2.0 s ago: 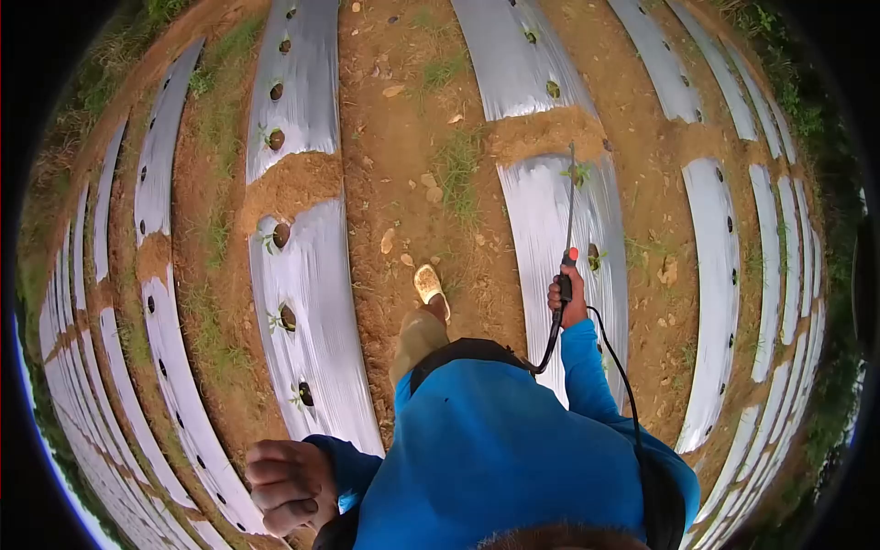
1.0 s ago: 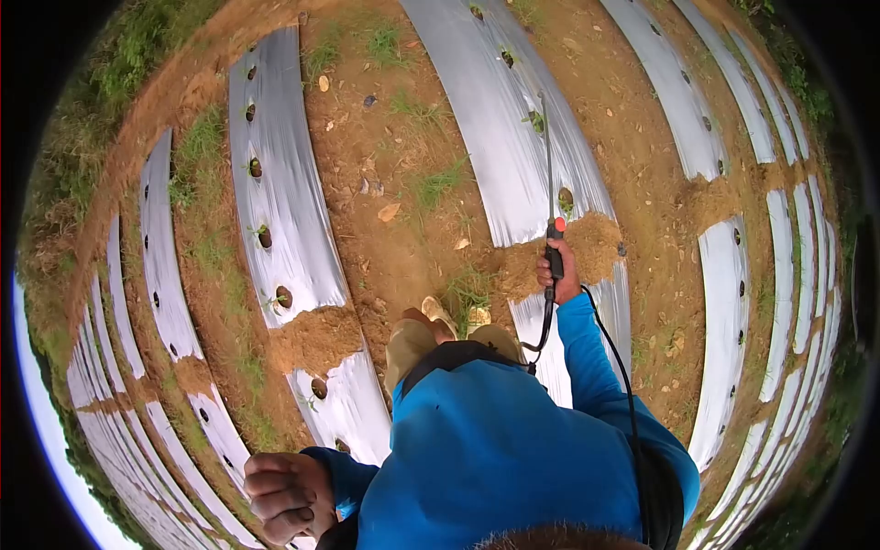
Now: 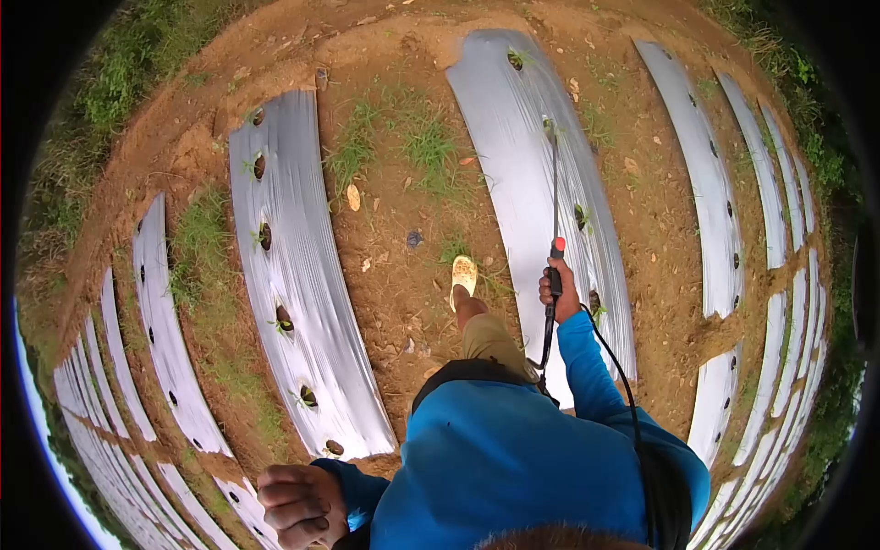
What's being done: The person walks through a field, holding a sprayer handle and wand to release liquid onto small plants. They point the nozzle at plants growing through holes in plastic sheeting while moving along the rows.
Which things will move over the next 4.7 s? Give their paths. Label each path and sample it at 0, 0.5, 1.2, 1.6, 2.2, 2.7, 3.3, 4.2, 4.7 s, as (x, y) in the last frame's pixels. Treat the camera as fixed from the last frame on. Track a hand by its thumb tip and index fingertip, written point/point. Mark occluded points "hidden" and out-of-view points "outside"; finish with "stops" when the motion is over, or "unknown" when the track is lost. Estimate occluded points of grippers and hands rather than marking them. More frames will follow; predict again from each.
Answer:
sprayer wand with black and orange handle: (555, 250) (533, 97) outside outside outside outside outside outside outside
left hand: (337, 546)/(320, 526) (191, 125)/(179, 167) outside outside unknown
right hand: (552, 259)/(551, 273) (531, 105)/(530, 120) outside outside outside outside outside outside outside

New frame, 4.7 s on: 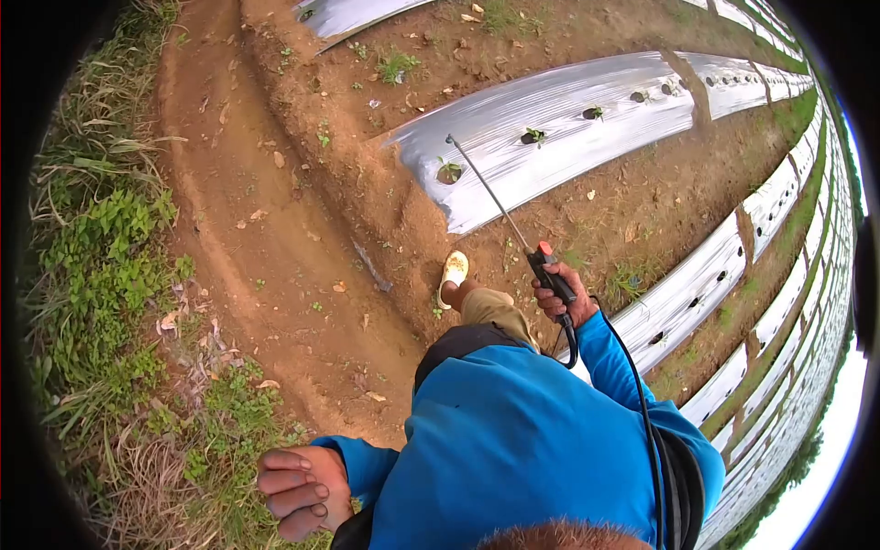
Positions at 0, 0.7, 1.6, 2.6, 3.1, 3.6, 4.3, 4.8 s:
sprayer wand with black and orange handle: (535, 257) (556, 130) outside outside outside (707, 5) (725, 10) (743, 25)
left hand: (308, 497)/(314, 507) (168, 154)/(179, 166) unknown
right hand: (550, 266)/(544, 284) (568, 136)/(555, 146) outside outside (684, 1)/outside (708, 6)/(702, 2) (726, 11)/(721, 7) (744, 26)/(740, 22)

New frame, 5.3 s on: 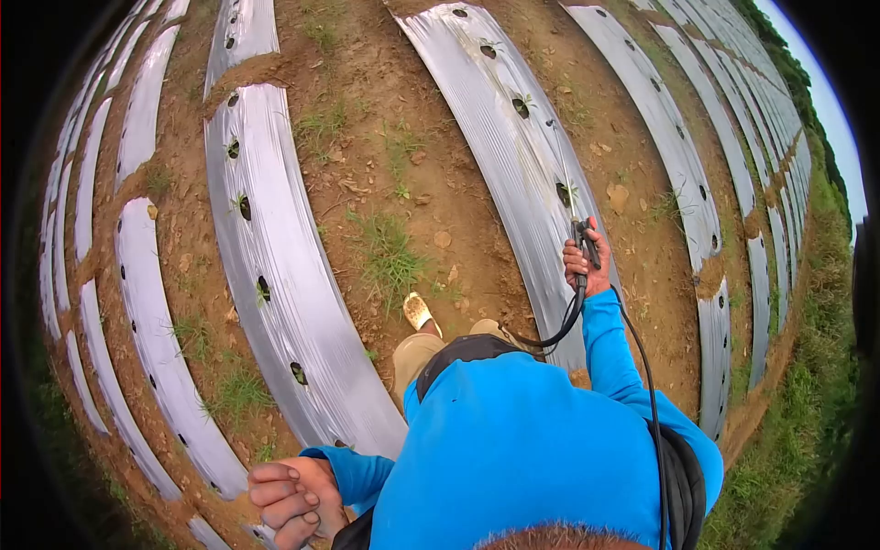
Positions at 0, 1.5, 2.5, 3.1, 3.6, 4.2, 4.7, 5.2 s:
sprayer wand with black and orange handle: (579, 228) outside outside outside outside outside outside outside
left hand: (330, 543)/(308, 523) outside outside unknown
right hand: (592, 230)/(576, 243) outside outside outside outside outside outside outside

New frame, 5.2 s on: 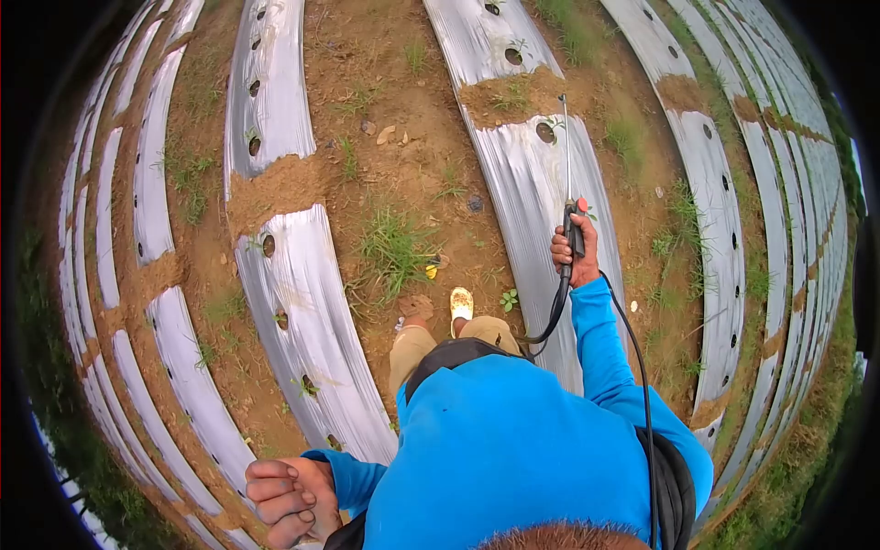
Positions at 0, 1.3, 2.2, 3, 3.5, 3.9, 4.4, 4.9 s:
sprayer wand with black and orange handle: (571, 209) outside outside outside outside outside outside hidden
left hand: (306, 525)/(303, 526) outside unknown
right hand: (577, 216)/(565, 231) outside outside outside outside outside outside unknown

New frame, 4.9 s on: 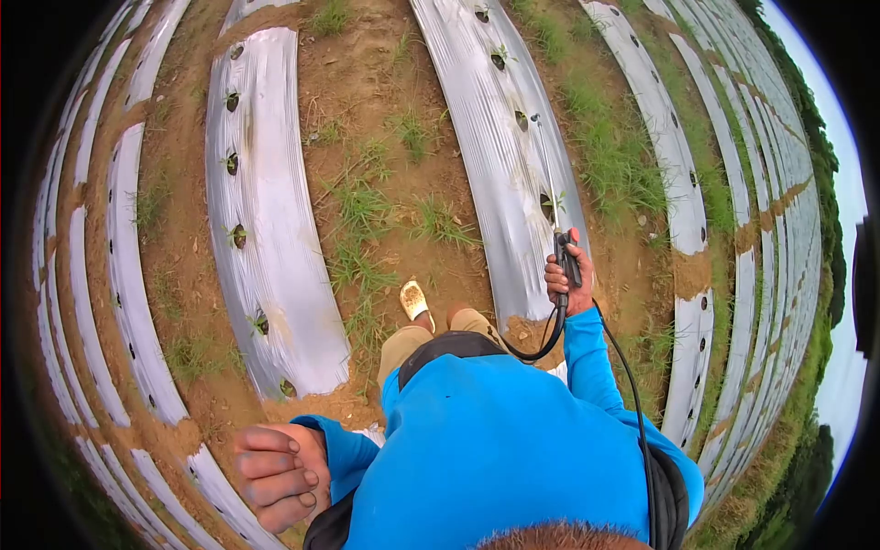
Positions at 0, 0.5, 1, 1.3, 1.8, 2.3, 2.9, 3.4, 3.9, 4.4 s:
sprayer wand with black and orange handle: (560, 238) (528, 82) outside outside outside outside outside outside outside outside
left hand: (309, 518)/(308, 499) (261, 38)/(247, 63) outside outside unknown
right hand: (572, 245)/(557, 259) (543, 89)/(529, 98) outside/(496, 0) outside outside outside outside outside outside outside

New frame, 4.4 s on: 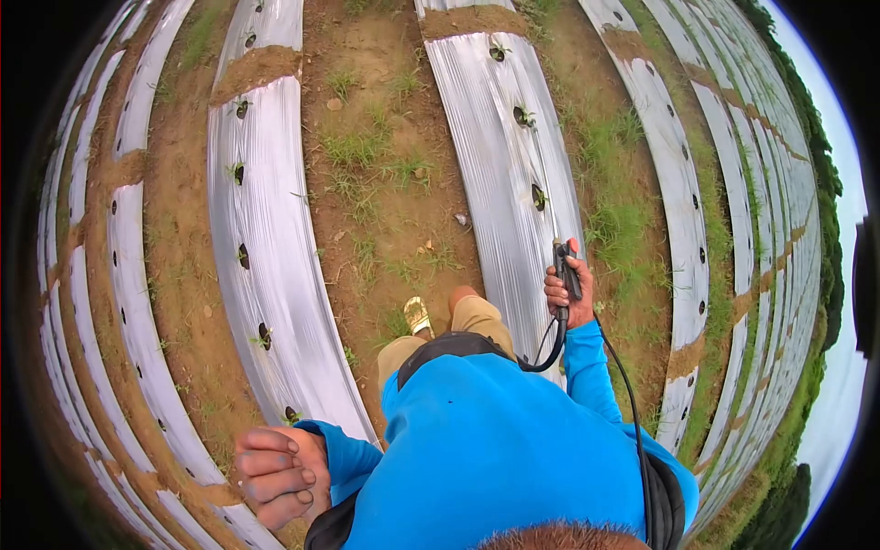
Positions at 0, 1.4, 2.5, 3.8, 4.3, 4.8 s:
sprayer wand with black and orange handle: (558, 247) outside outside outside stops
right hand: (572, 259)/(555, 271) outside outside outside stops

